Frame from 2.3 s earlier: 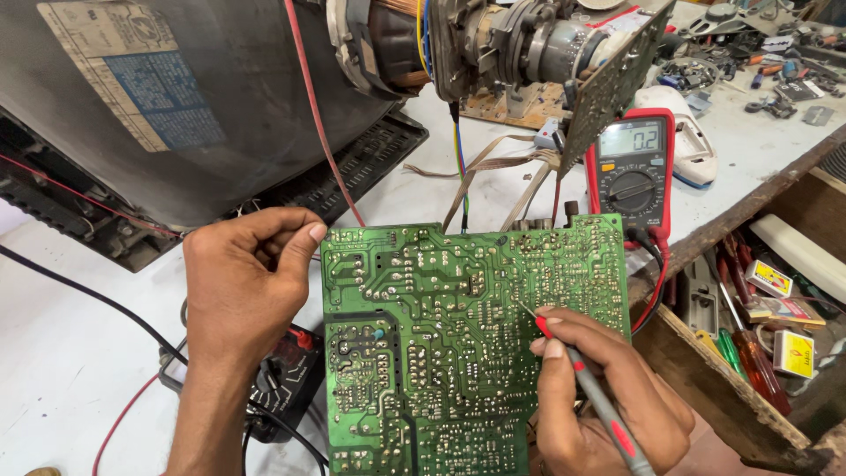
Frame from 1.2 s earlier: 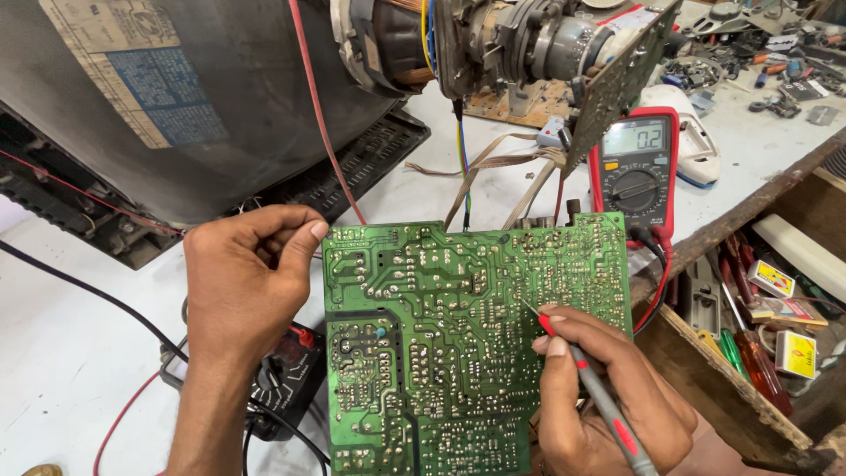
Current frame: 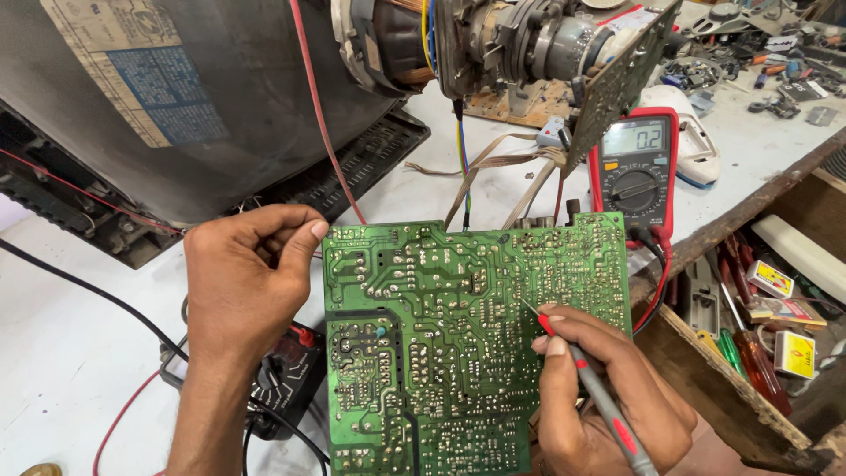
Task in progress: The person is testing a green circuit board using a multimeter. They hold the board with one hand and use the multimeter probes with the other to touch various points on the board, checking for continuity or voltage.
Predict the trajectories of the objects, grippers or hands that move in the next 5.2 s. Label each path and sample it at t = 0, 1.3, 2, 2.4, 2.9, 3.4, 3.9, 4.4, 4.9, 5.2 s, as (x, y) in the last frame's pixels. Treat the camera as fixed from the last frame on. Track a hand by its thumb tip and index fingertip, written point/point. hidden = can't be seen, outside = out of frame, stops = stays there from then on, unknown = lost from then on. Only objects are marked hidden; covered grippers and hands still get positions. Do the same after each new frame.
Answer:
red and grey multimeter probe: (598, 393) (598, 387) (587, 374) (577, 360) (588, 371) (598, 376) stops
right hand: (559, 340)/(560, 323) (560, 333)/(562, 310) (556, 328)/(558, 307) (551, 325)/(549, 306) (557, 326)/(559, 306) (564, 328)/(567, 304) stops

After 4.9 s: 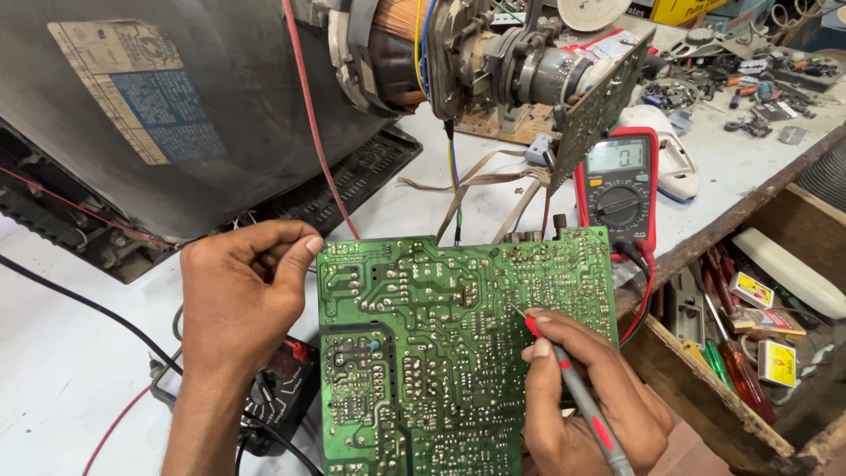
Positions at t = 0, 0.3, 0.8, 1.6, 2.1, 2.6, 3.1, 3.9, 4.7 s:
red and grey multimeter probe: (578, 389) (583, 388) (593, 394) (604, 408) (606, 428) (608, 442) (609, 442) (588, 416) (600, 433)
right hand: (546, 344)/(548, 322) (552, 342)/(552, 318) (559, 347)/(560, 325) (568, 355)/(566, 342) (573, 367)/(570, 361) (575, 385)/(569, 378) (579, 384)/(571, 379) (560, 379)/(557, 371) (574, 383)/(563, 379)

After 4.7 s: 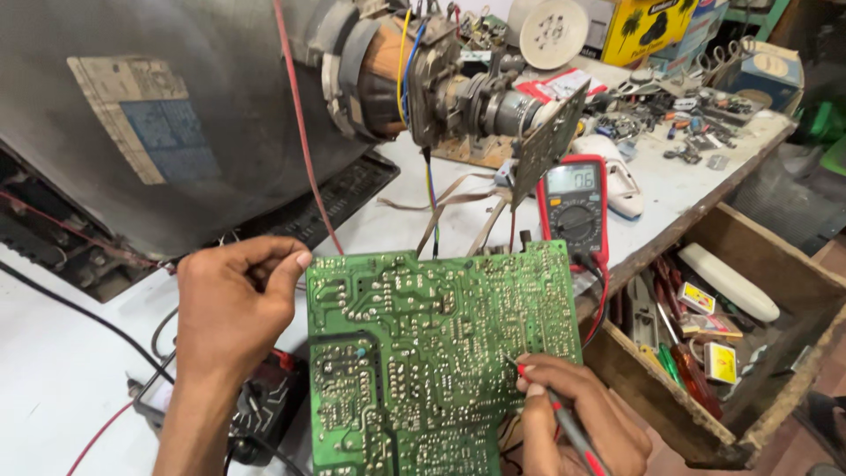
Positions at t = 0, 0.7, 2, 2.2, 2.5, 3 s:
red and grey multimeter probe: (566, 423) (577, 427) (567, 417) (575, 417) (643, 437) outside
left hand: (299, 255)/(297, 247) (300, 256)/(300, 247) (295, 256)/(296, 250) (295, 255)/(295, 248) (294, 234)/(292, 225) (236, 269)/(232, 257)
right hand: (542, 380)/(532, 377) (552, 384)/(544, 371) (545, 376)/(535, 374) (552, 378)/(542, 371) (615, 396)/(605, 380) (540, 453)/(530, 415)

